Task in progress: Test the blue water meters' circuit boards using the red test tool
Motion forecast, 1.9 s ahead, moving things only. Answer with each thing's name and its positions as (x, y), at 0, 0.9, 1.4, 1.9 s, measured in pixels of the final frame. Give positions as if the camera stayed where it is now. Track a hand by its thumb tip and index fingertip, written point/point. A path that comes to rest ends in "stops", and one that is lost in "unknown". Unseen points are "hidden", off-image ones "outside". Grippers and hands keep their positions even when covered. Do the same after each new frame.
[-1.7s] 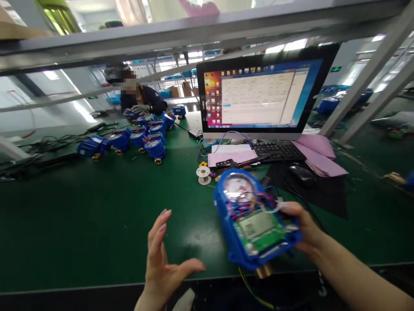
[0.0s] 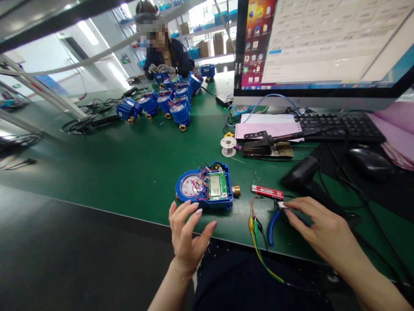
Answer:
test cable with colored clips and connector: (255, 226) (241, 256) (234, 252) (213, 222)
left hand: (212, 220)/(202, 212) (234, 243)/(237, 237) (247, 250)/(241, 240) (214, 208)/(214, 206)
right hand: (289, 211)/(285, 207) (254, 241)/(243, 242) (250, 236)/(240, 238) (256, 226)/(253, 226)

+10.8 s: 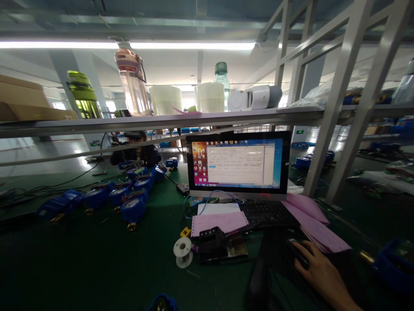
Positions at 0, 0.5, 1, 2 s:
black computer mouse: (299, 251) hidden hidden (263, 298)

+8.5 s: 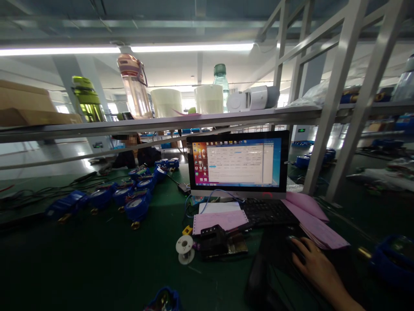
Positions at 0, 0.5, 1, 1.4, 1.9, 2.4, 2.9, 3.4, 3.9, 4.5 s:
black barcode scanner: (260, 283) (270, 281) (249, 298) outside outside outside outside outside (218, 307) outside
right hand: (296, 251)/(293, 240) outside/(270, 280) unknown

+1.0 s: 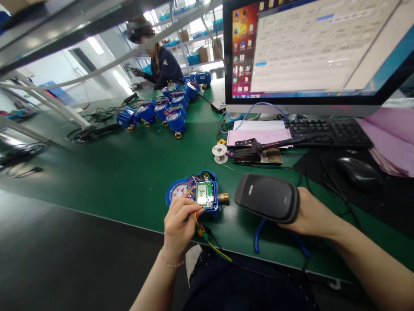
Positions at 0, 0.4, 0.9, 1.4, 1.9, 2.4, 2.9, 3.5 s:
black barcode scanner: (272, 191) (250, 194) (250, 192) (248, 196) (248, 198) (246, 198) (245, 189) (243, 191)

